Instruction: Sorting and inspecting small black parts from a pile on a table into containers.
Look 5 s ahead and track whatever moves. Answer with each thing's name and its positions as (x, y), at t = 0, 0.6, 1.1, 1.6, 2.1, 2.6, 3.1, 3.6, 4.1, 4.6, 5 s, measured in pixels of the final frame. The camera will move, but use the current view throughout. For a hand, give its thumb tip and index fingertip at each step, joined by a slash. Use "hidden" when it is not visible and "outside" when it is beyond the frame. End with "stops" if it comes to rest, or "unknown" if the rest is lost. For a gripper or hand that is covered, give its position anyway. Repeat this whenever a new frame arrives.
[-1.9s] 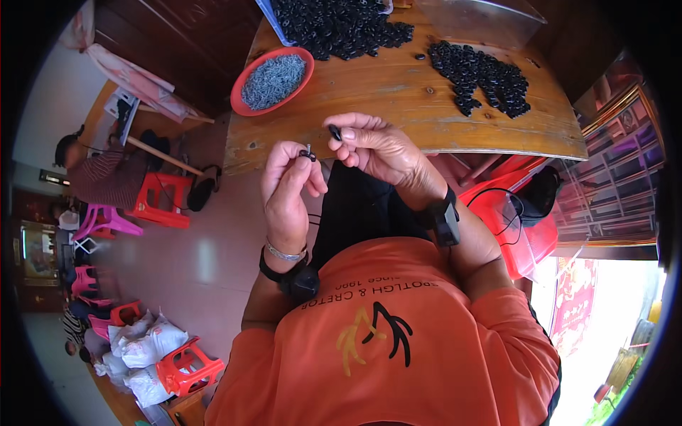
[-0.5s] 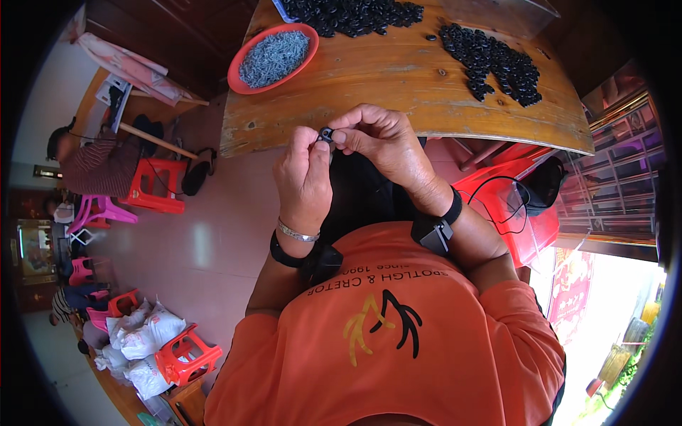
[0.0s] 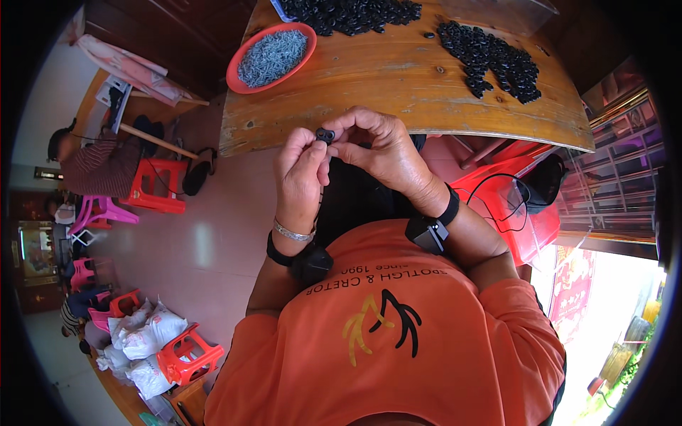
black plastic clip base with spring: (322, 140) (333, 142) (342, 138) (346, 143) (343, 136) hidden hidden hidden hidden hidden hidden
black oval plastic cap: (326, 134) (339, 138) (348, 136) (350, 142) (347, 134) hidden hidden hidden hidden hidden hidden
left hand: (320, 141)/(322, 150) (328, 139)/(335, 148) (333, 134)/(348, 146) (336, 136)/(342, 161) (330, 140)/(338, 161) (324, 144)/(337, 159) (333, 145)/(344, 159) (335, 145)/(344, 161) (312, 143)/(325, 155) (329, 138)/(348, 146) (287, 153)/(295, 155)
right hand: (334, 149)/(328, 131) (341, 154)/(337, 132) (348, 154)/(342, 127) (351, 155)/(348, 133) (351, 144)/(345, 130) outside (464, 55)/(465, 52) (373, 27)/(373, 26) (366, 25)/(369, 25) (355, 149)/(345, 144) (301, 97)/(298, 95)

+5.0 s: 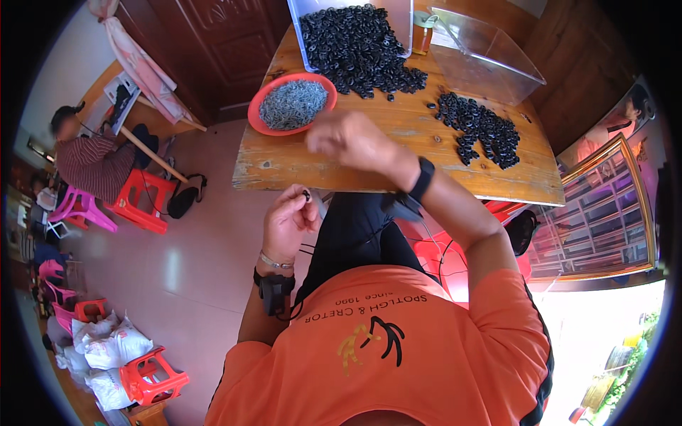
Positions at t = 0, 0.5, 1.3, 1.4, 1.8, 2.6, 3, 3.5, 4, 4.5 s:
black plastic clip base: (307, 195) (290, 201) (346, 182) (354, 184) (363, 189) (357, 192) (361, 191) (356, 190) stops
small metal spring: hidden hidden (367, 169) (373, 178) (369, 190) (360, 192) (366, 191) (362, 190) stops
left hand: (301, 197)/(308, 200) (284, 204)/(289, 204) (346, 184)/(346, 188) (357, 186)/(351, 190) (366, 192)/(361, 196) (362, 194)/(357, 201) (360, 194)/(357, 200) (354, 193)/(355, 198) stops
right hand: (321, 148)/(319, 146) (310, 100)/(310, 101) (377, 162)/(371, 169) (382, 171)/(375, 178) (376, 184)/(371, 189) (366, 189)/(367, 192) (375, 182)/(376, 184) (459, 150)/(463, 146) (442, 141)/(440, 136) (434, 143)/(430, 136)

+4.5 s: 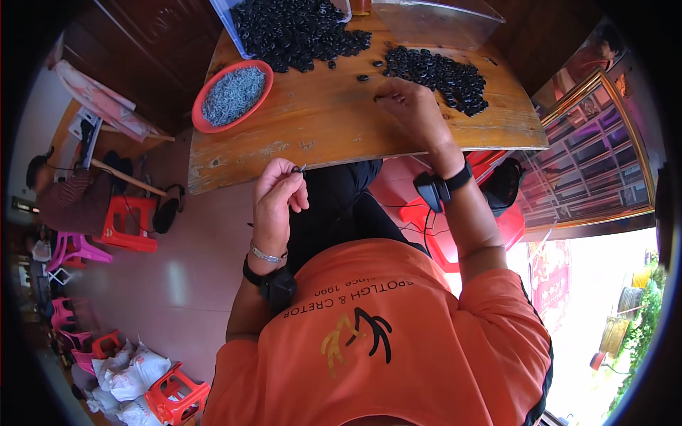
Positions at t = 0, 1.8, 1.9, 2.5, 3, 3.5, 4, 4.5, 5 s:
black plastic clip base: (296, 169) (308, 164) (308, 164) (326, 189) (320, 175) (316, 172) stops
small metal spring: (303, 166) hidden hidden hidden hidden (321, 169) (319, 168) hidden hidden
black oval plastic cap: (378, 98) (313, 159) (313, 159) (335, 186) (326, 173) (325, 162) (326, 161) (314, 168) (319, 171)
left hand: (295, 172)/(298, 178) (307, 167)/(308, 173) (306, 167)/(308, 173) (316, 184)/(324, 188) (317, 174)/(322, 181) (312, 174)/(312, 184) (312, 174)/(311, 184) (307, 174)/(310, 181) (314, 167)/(319, 179)
right hand: (384, 102)/(379, 95) (320, 176)/(314, 156) (320, 176)/(314, 156) (342, 186)/(334, 178) (332, 176)/(325, 170) (334, 162)/(329, 156) (334, 162)/(329, 156) (321, 182)/(317, 167) (322, 184)/(320, 164)

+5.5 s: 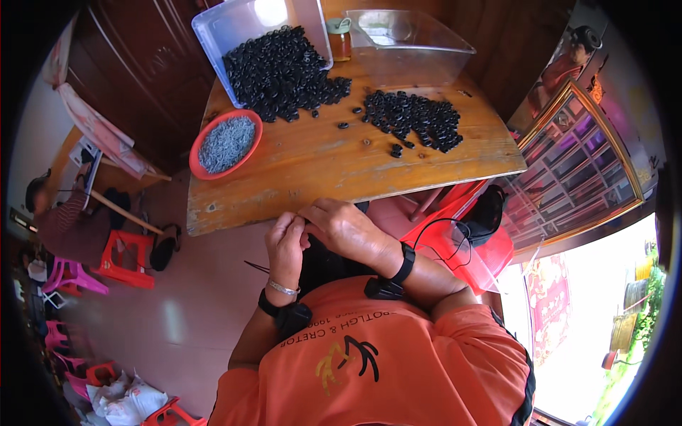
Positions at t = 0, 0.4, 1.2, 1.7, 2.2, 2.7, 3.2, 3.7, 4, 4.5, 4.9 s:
black plastic clip base: hidden hidden hidden hidden hidden (301, 123) (301, 214) (300, 219) (296, 221) (265, 229) (266, 228)
black oval plastic piece: (395, 153) (395, 153) (395, 153) (388, 145) hidden hidden hidden (398, 138) hidden hidden hidden
left hand: (298, 216)/(305, 225) (296, 214)/(305, 224) (294, 218)/(306, 220) (301, 217)/(314, 223) (285, 220)/(296, 225) (270, 223)/(283, 226) (305, 216)/(308, 223) (296, 220)/(304, 226) (290, 220)/(297, 228) (261, 230)/(268, 236) (262, 229)/(270, 235)
right hand: (311, 229)/(302, 212) (310, 228)/(303, 213) (393, 117)/(392, 114) (395, 145)/(391, 142) (302, 112)/(306, 110) (300, 119)/(301, 117) (309, 213)/(305, 210) (404, 142)/(403, 135) (337, 121)/(337, 114) (252, 160)/(251, 155) (258, 156)/(260, 153)

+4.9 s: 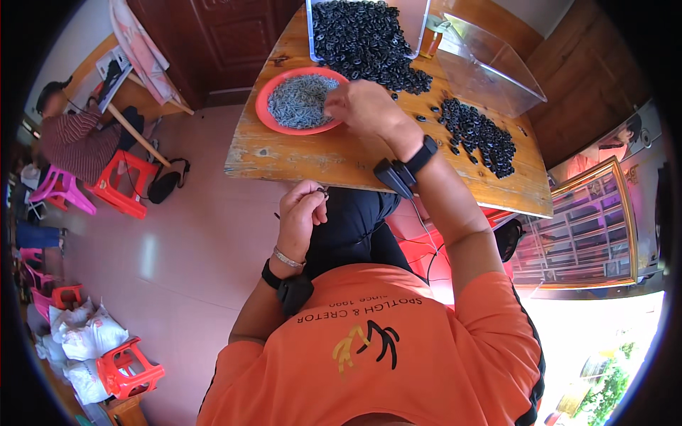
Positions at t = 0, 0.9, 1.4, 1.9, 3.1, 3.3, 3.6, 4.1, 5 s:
black plastic clip base: (323, 193) (327, 192) (323, 192) (325, 190) (316, 185) (316, 176) (346, 173) (370, 189) (366, 190)
small metal spring: hidden hidden hidden hidden hidden (334, 101) (369, 161) (384, 188) (374, 189)
left hand: (318, 193)/(324, 202) (323, 191)/(328, 200) (319, 191)/(323, 200) (320, 190)/(325, 198) (313, 187)/(318, 194) (313, 177)/(318, 185) (346, 175)/(344, 183) (373, 189)/(367, 198) (365, 193)/(362, 198)
right hand: (333, 117)/(334, 113) (332, 96)/(328, 92) (319, 101)/(322, 98) (320, 96)/(321, 95) (324, 87)/(325, 86) (340, 91)/(336, 94) (379, 157)/(378, 155) (395, 183)/(387, 186) (382, 188)/(384, 184)

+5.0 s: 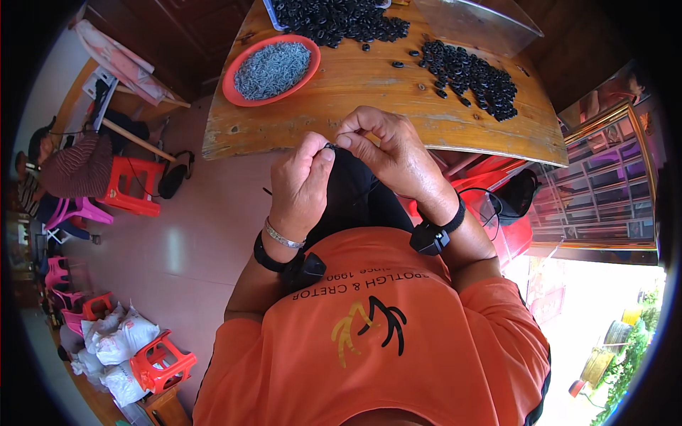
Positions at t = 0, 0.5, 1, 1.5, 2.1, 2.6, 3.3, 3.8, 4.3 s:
black plastic clip base: (329, 147) (329, 146) (329, 148) (330, 151) (336, 153) (335, 153) (294, 172) (294, 177) (335, 166)
small metal spring: (335, 145) (334, 145) hidden hidden hidden hidden hidden hidden (373, 168)
left hand: (328, 151)/(327, 157) (329, 151)/(328, 157) (331, 153)/(327, 159) (329, 152)/(329, 160) (335, 159)/(329, 167) (334, 155)/(331, 165) (292, 170)/(298, 179) (290, 175)/(295, 187) (327, 165)/(335, 174)
right hand: (342, 142)/(347, 137) (343, 143)/(347, 137) (341, 146)/(347, 140) (340, 147)/(344, 148) (347, 154)/(354, 150) (358, 141)/(345, 141) (384, 208)/(384, 203) (376, 217)/(377, 211) (379, 168)/(375, 170)

